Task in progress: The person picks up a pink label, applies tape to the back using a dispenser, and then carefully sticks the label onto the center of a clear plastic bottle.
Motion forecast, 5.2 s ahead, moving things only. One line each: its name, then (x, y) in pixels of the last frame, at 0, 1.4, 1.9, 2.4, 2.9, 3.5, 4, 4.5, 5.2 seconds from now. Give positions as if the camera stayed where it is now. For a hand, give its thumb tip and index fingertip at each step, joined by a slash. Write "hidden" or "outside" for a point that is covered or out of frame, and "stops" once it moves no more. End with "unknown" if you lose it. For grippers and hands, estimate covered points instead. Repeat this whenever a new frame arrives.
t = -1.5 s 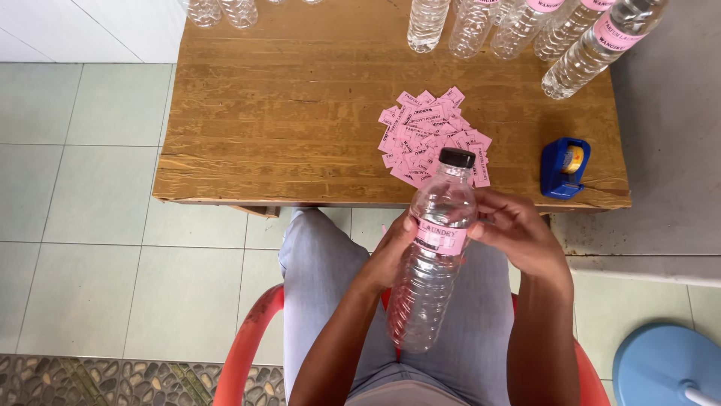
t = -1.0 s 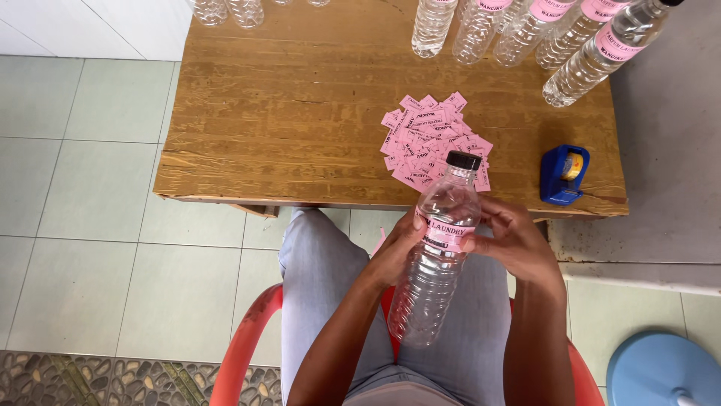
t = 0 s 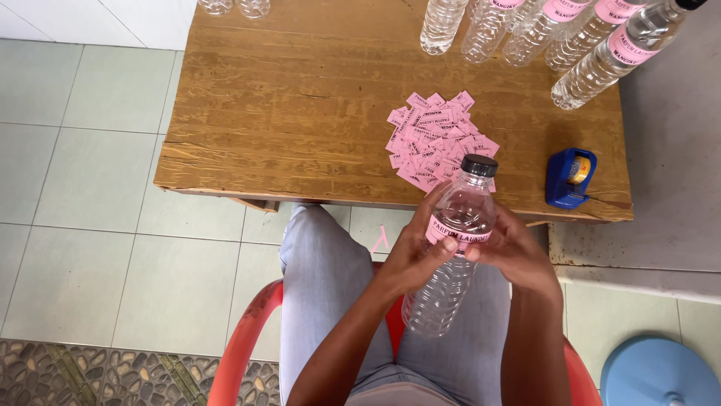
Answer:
clear plastic bottle with black cap and pink label: (452, 249) (452, 253) (454, 252) (459, 259) (461, 261) (451, 258) (454, 245) (454, 251) (470, 263)
left hand: (455, 239)/(449, 179) (454, 233)/(462, 189) (443, 222)/(460, 186) (444, 224)/(467, 192) (448, 229)/(470, 194) (441, 227)/(460, 190) (441, 226)/(441, 181) (475, 260)/(433, 182) (469, 272)/(457, 187)
right hand: (461, 256)/(464, 202) (460, 255)/(465, 198) (450, 257)/(462, 198) (467, 272)/(469, 202) (473, 275)/(468, 205) (477, 243)/(462, 214) (435, 268)/(453, 198) (443, 269)/(471, 180) (458, 286)/(451, 211)

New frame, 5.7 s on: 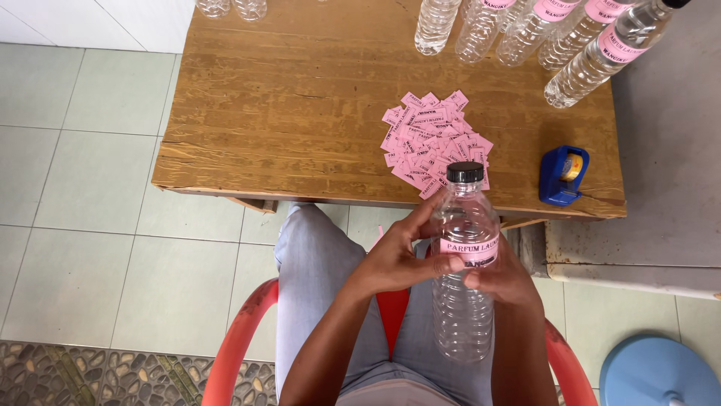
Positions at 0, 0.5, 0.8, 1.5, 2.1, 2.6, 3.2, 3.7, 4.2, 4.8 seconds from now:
clear plastic bottle with black cap and pink label: (465, 263) (469, 266) (456, 259) (452, 258) (456, 254) (456, 254) (444, 247) (459, 250) (460, 224) (447, 214)
left hand: (460, 267)/(454, 187) (440, 246)/(451, 196) (453, 262)/(454, 187) (448, 262)/(441, 184) (450, 258)/(442, 185) (452, 257)/(445, 185) (454, 257)/(428, 181) (452, 249)/(443, 176) (428, 205)/(445, 176) (428, 198)/(445, 165)
right hand: (453, 280)/(452, 206) (457, 290)/(445, 216) (445, 279)/(452, 199) (438, 279)/(452, 194) (442, 269)/(459, 177) (444, 268)/(463, 180) (433, 268)/(464, 177) (444, 267)/(466, 177) (430, 244)/(481, 168) (473, 213)/(482, 156)

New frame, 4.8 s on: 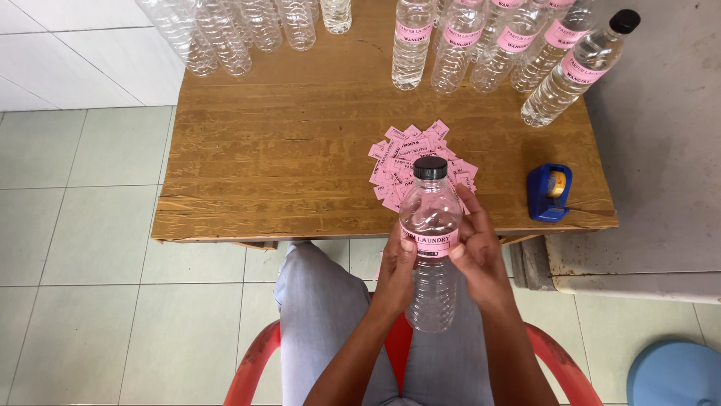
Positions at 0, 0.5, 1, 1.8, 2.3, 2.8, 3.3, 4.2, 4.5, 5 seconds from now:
clear plastic bottle with black cap and pink label: (430, 247) (430, 254) (424, 257) (405, 193) (390, 178) (397, 173) (395, 172) (393, 168) (388, 169) (393, 166)
left hand: (409, 234)/(424, 199) (406, 236)/(434, 212) (406, 236)/(438, 227) (424, 221)/(404, 163) (405, 201)/(372, 151) (408, 198)/(378, 149) (407, 196)/(375, 150) (412, 193)/(375, 148) (408, 195)/(371, 148) (411, 192)/(377, 146)
right hand: (453, 245)/(459, 186) (451, 247)/(438, 210) (444, 258)/(433, 208) (412, 209)/(422, 157) (390, 193)/(402, 144) (409, 189)/(410, 148) (394, 192)/(401, 152) (394, 185)/(400, 140) (401, 184)/(398, 143) (406, 178)/(405, 139)

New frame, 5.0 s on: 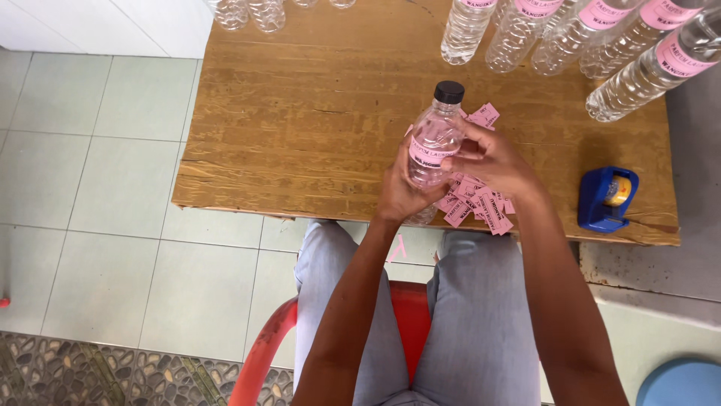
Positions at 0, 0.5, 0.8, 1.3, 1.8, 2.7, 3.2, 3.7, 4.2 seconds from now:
clear plastic bottle with black cap and pink label: (431, 153) (428, 152) (427, 153) (429, 155) (426, 154) (438, 162) (434, 163) (442, 183) (455, 205)
left hand: (448, 184)/(417, 128) (447, 184)/(416, 128) (450, 186)/(421, 125) (446, 189)/(419, 130) (445, 190)/(418, 133) (443, 169)/(421, 123) (445, 144)/(413, 116) (405, 151)/(414, 126) (424, 179)/(427, 137)
right hand: (446, 169)/(449, 123) (439, 167)/(443, 118) (435, 171)/(441, 119) (433, 173)/(441, 122) (433, 174)/(439, 120) (433, 180)/(449, 129) (424, 180)/(438, 125) (431, 186)/(430, 149) (442, 209)/(443, 154)

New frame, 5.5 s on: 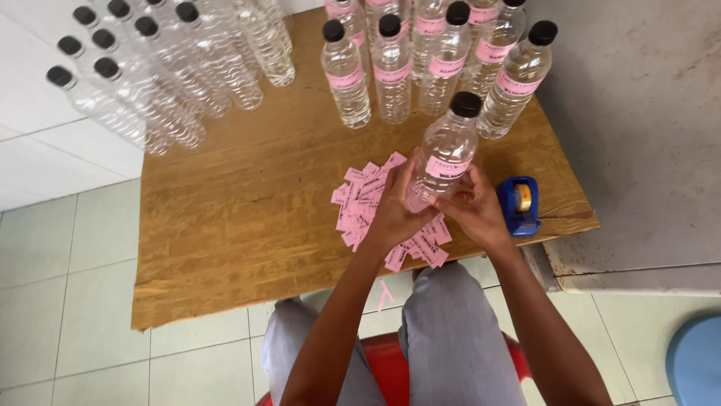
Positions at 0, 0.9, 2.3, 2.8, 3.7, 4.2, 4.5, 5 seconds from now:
clear plastic bottle with black cap and pink label: (444, 161) (461, 97) (441, 133) stops
left hand: (441, 209)/(417, 151) (449, 144)/(437, 98) (346, 256)/(342, 243) (378, 232)/(374, 222) (395, 242)/(392, 233) (427, 278)/(426, 269) (431, 280)/(432, 264) (425, 279)/(419, 255)
right hand: (426, 201)/(448, 164) (449, 126)/(482, 87) (422, 214)/(426, 201) (444, 228)/(443, 218) (446, 262)/(450, 259) (418, 235)/(415, 224) (417, 241)/(422, 233) (427, 224)/(425, 217)

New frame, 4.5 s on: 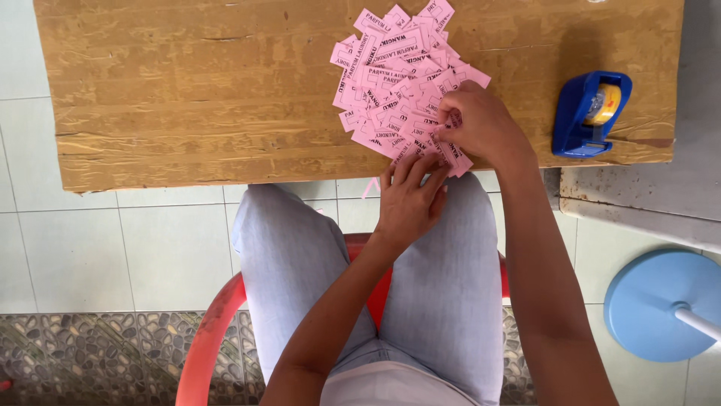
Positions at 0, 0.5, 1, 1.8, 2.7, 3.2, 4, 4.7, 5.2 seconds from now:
pink paper label: (449, 116) (440, 124) (436, 114) (292, 141) (270, 133) (269, 132) (268, 126) stops
left hand: (443, 186)/(449, 167) (437, 184)/(438, 154) (424, 147)/(399, 115) (284, 152)/(267, 126) (276, 161)/(269, 138) (276, 162)/(266, 136) (283, 170)/(258, 143) (330, 254)/(317, 231) (331, 253)/(320, 227)
right hand: (436, 134)/(445, 124) (455, 112)/(454, 102) (462, 103)/(468, 80) (299, 177)/(294, 149) (290, 168)/(286, 136) (287, 176)/(282, 145) (340, 209)/(334, 183) (406, 230)/(415, 205) (383, 224)/(385, 201)

